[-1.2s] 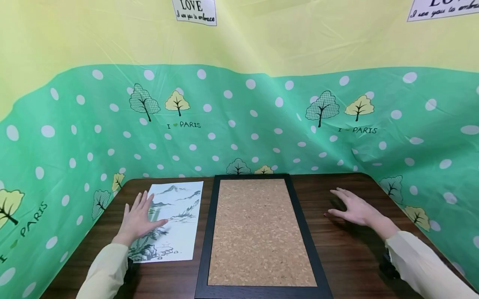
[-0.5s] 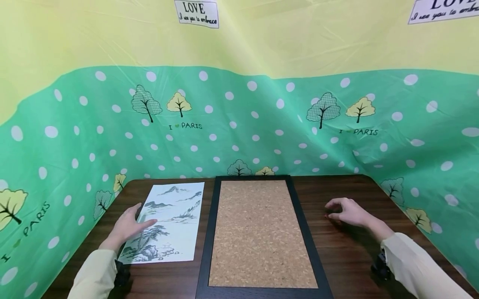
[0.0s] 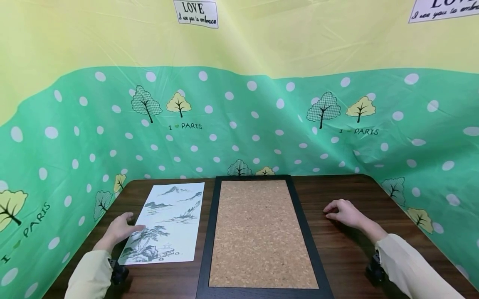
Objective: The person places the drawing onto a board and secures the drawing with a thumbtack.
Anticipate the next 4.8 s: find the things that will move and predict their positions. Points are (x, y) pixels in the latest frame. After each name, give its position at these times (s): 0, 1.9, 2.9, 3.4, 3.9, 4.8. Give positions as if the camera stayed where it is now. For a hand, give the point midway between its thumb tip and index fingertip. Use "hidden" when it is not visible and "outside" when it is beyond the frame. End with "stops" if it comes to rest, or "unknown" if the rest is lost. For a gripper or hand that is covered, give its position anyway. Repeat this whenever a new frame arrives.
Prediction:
ink landscape drawing on white paper: (168, 220) (167, 224) (185, 204) (221, 206) (250, 220) (258, 229)
small thumbtack: (326, 215) (325, 213) (315, 209) (306, 206) (303, 208) (299, 210)
left hand: (143, 222) (139, 230) (158, 219) (195, 218) (225, 227) (232, 233)
right hand: (334, 216) (334, 215) (325, 209) (315, 208) (312, 210) (309, 212)

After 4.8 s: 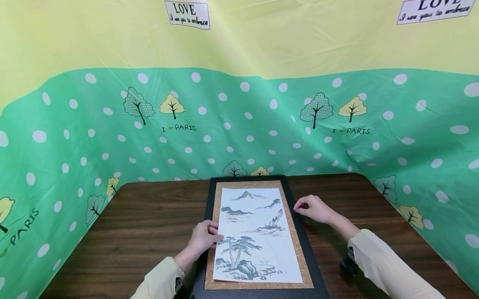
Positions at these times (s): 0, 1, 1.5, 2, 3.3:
small thumbtack: (294, 209) (295, 209) (283, 202) (266, 194) (251, 190)
left hand: (228, 235) (218, 227) stops
right hand: (303, 212) (304, 210) (292, 204) (274, 195) (258, 190)

